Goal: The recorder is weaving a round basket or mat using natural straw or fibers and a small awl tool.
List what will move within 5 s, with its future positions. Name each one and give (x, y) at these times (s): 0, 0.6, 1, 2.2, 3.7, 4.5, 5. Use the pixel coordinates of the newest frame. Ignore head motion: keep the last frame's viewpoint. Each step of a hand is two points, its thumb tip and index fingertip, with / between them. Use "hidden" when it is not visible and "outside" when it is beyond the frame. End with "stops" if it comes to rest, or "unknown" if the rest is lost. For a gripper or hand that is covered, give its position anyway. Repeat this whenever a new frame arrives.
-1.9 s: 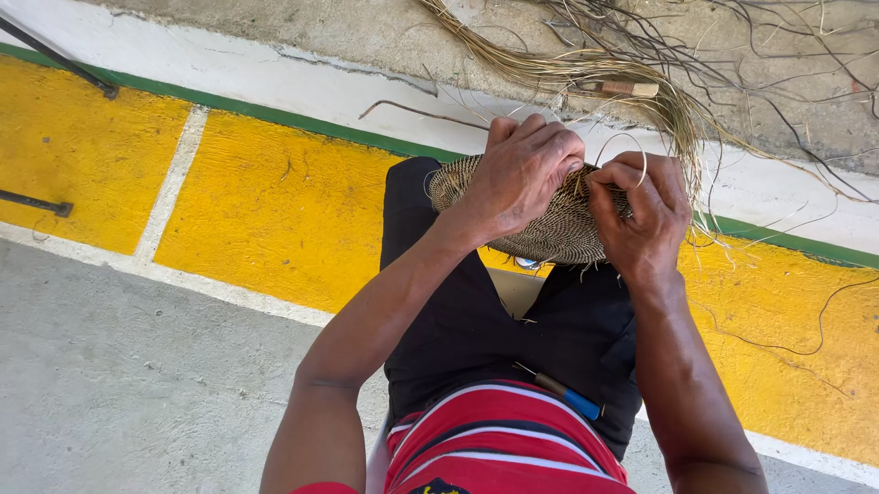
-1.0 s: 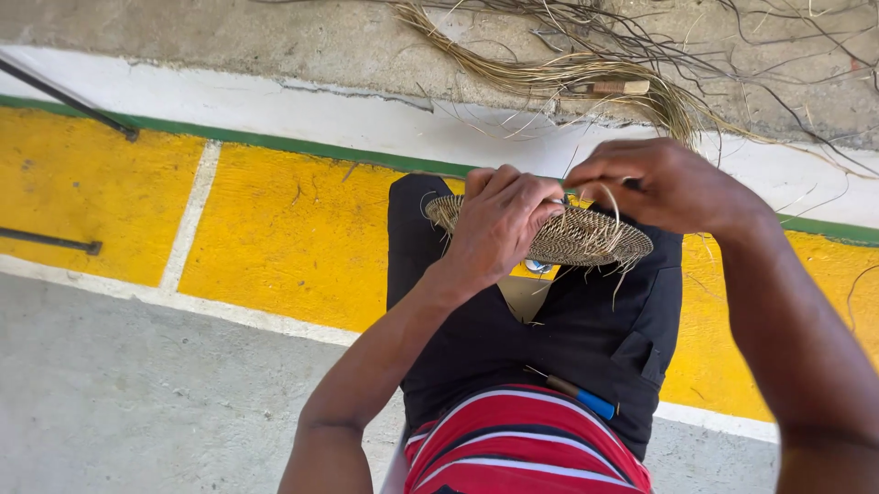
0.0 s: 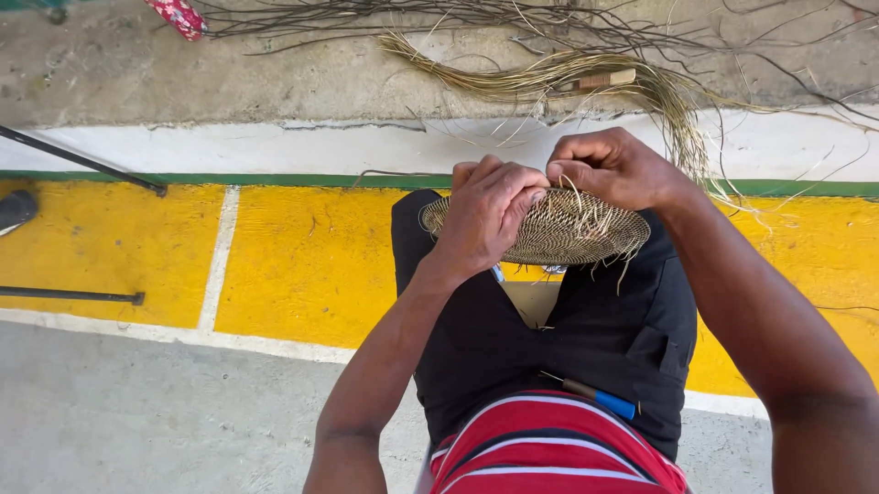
round woven fiber mat: (536, 226) (534, 224) (529, 224) (519, 226) (536, 235) (527, 225) (517, 225)
thin pale weaving strand: (570, 188) (545, 146) (581, 156) (574, 160) (545, 188) (561, 160) (559, 179)
left hand: (542, 195)/(543, 187) (539, 187)/(540, 181) (532, 186)/(549, 172) (533, 190)/(549, 174) (540, 213)/(539, 203) (530, 188)/(533, 183) (520, 189)/(540, 169)
right hand: (556, 167)/(553, 177) (533, 41)/(551, 60) (584, 196)/(585, 169) (558, 193)/(561, 185) (569, 148)/(557, 145) (540, 82)/(540, 98) (574, 229)/(574, 203)

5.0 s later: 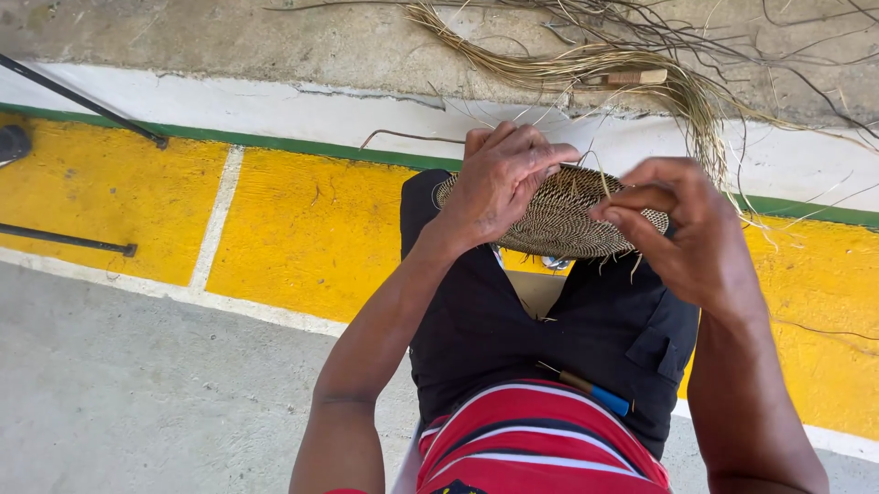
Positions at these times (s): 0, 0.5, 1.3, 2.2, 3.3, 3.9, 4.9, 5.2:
round woven fiber mat: (544, 211) (540, 215) (541, 217) (556, 228) (562, 218) (560, 242) (557, 247) (550, 232)
thin pale weaving strand: (599, 167) (613, 153) (596, 154) (613, 222) (591, 159) (608, 190) (595, 228) (602, 215)
left hand: (552, 174)/(576, 155) (552, 180)/(576, 165) (554, 177)/(556, 169) (583, 214)/(592, 202) (581, 196)/(595, 183) (542, 260)/(522, 257) (539, 257)/(531, 236) (580, 201)/(573, 182)
right hand: (607, 221)/(611, 194) (605, 194)/(617, 182) (578, 187)/(583, 179) (608, 210)/(598, 194) (585, 98)/(612, 122) (599, 244)/(626, 243) (603, 267)/(621, 253) (626, 224)/(636, 215)

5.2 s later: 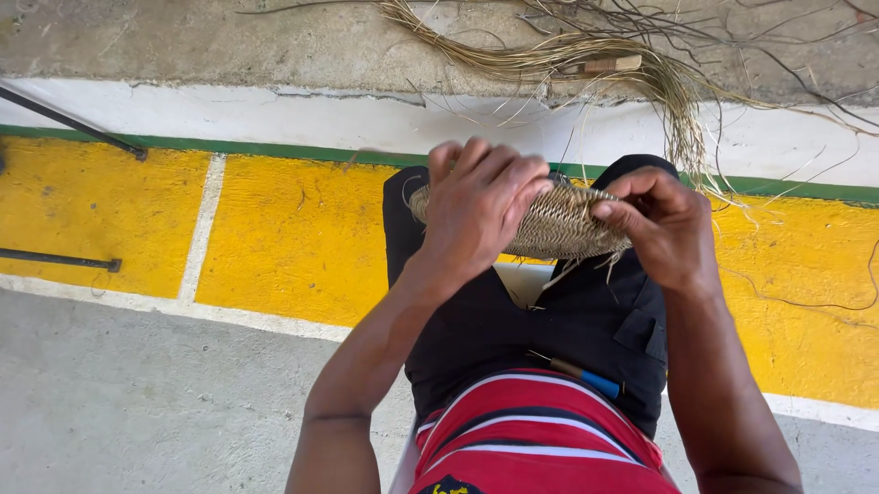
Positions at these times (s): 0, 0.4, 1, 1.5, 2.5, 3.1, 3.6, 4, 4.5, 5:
round woven fiber mat: (525, 220) (528, 197) (521, 192) (522, 193) (519, 200) stops
thin pale weaving strand: (574, 199) (584, 140) (599, 169) (615, 148) (614, 145) (600, 167) (600, 172) (585, 140) (586, 125) (595, 178)
left hand: (551, 187)/(543, 168) (564, 161)/(569, 148) (554, 153)/(588, 143) (559, 154)/(588, 144) (557, 160)/(558, 156) (564, 176)/(562, 163) (557, 178)/(557, 170) (564, 167)/(567, 155) (558, 171)/(565, 160) (549, 169)/(576, 158)
right hand: (600, 208)/(610, 197) (611, 134)/(598, 145) (604, 237)/(603, 214) (625, 200)/(638, 175) (593, 171)/(610, 170) (573, 197)/(579, 181) (595, 143)/(590, 145) (589, 113)/(597, 131) (602, 72)/(594, 104) (587, 204)/(595, 191)

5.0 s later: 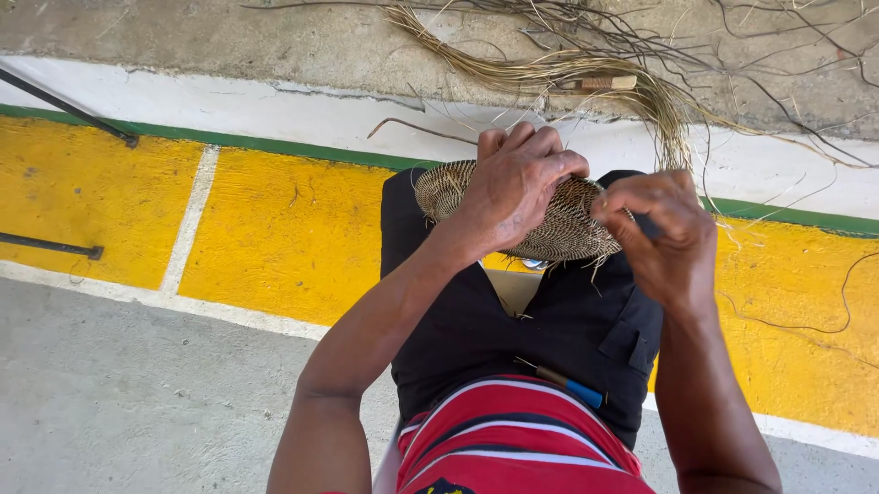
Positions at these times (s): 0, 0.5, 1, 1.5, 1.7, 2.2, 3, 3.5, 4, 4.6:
round woven fiber mat: (525, 211) (524, 211) (524, 210) (524, 209) (525, 209) (525, 210) (519, 258) (530, 258) (540, 262) (531, 260)
thin pale weaving strand: (602, 195) (603, 170) (606, 170) (606, 173) (602, 169) (598, 167) (573, 287) (579, 304) (582, 302) (579, 291)
left hand: (556, 183)/(583, 174) (559, 179)/(581, 166) (562, 177)/(584, 164) (557, 178)/(584, 166) (561, 178)/(584, 163) (565, 173)/(561, 167) (549, 277)/(548, 258) (552, 295)/(551, 274) (555, 296)/(555, 279) (556, 314)/(527, 308)
right hand: (592, 220)/(602, 208) (584, 194)/(601, 184) (581, 190)/(595, 185) (583, 186)/(594, 180) (583, 188)/(592, 179) (582, 191)/(592, 183) (575, 271)/(564, 251) (575, 292)/(563, 272) (596, 245)/(591, 233) (578, 290)/(591, 275)

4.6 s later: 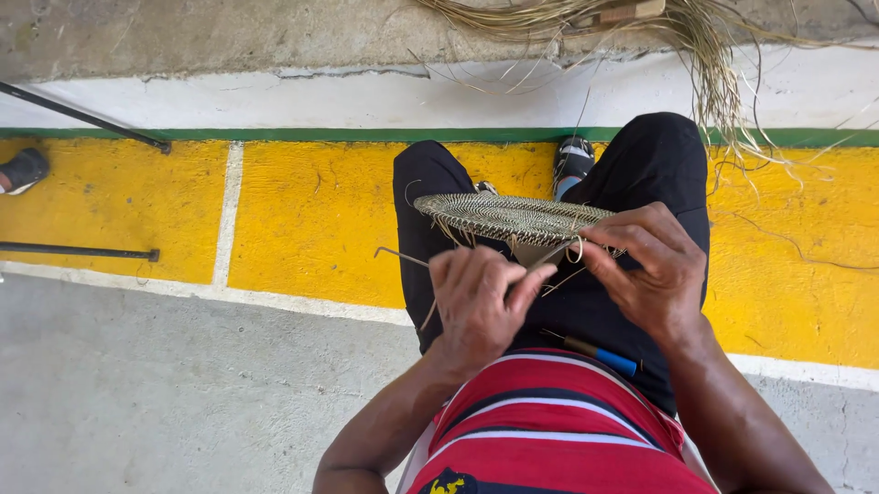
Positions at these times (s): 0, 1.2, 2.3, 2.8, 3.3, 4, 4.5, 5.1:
round woven fiber mat: (522, 224) (512, 191) (518, 158) stops
thin pale weaving strand: (577, 250) (586, 169) (574, 98) (576, 133) (586, 97) (583, 99) (580, 99) (586, 96)
left hand: (554, 277)/(521, 274) (539, 171)/(551, 157) (555, 112)/(557, 109) (543, 108)/(574, 96) (545, 104)/(570, 94) (550, 106)/(571, 92) (550, 108)/(569, 92) (554, 105)/(564, 85)
right hand: (576, 248)/(587, 231) (583, 142)/(581, 146) (567, 46)/(619, 82) (590, 158)/(590, 144) (575, 124)/(587, 112) (572, 117)/(578, 109) (566, 120)/(571, 112) (574, 114)/(580, 107)

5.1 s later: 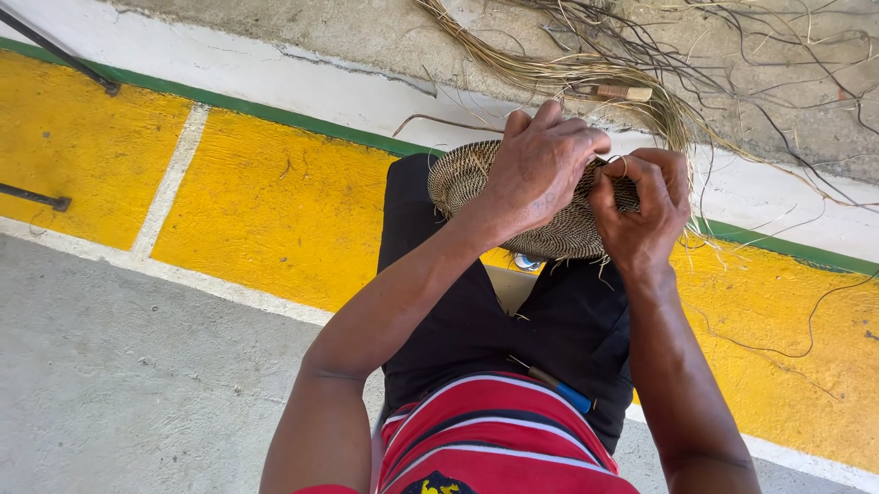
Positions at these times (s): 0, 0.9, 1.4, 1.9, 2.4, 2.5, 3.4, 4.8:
round woven fiber mat: (538, 200) (539, 206) (536, 210) (535, 209) (539, 238) (538, 239) (547, 223) (539, 230)
thin pale weaving strand: (619, 162) (616, 169) (610, 176) (605, 179) (596, 257) (592, 260) (590, 200) (581, 225)
left hand: (589, 161)/(602, 147) (587, 172)/(585, 161) (582, 180)/(581, 165) (584, 178)/(584, 166) (572, 242)/(568, 226) (569, 246)/(565, 232) (583, 218)/(589, 201) (558, 233)/(576, 216)
right hand: (603, 174)/(613, 170) (593, 184)/(610, 177) (593, 188)/(606, 181) (592, 193)/(605, 190) (591, 237)/(571, 224) (589, 246)/(570, 234) (596, 159)/(627, 188) (580, 205)/(581, 201)

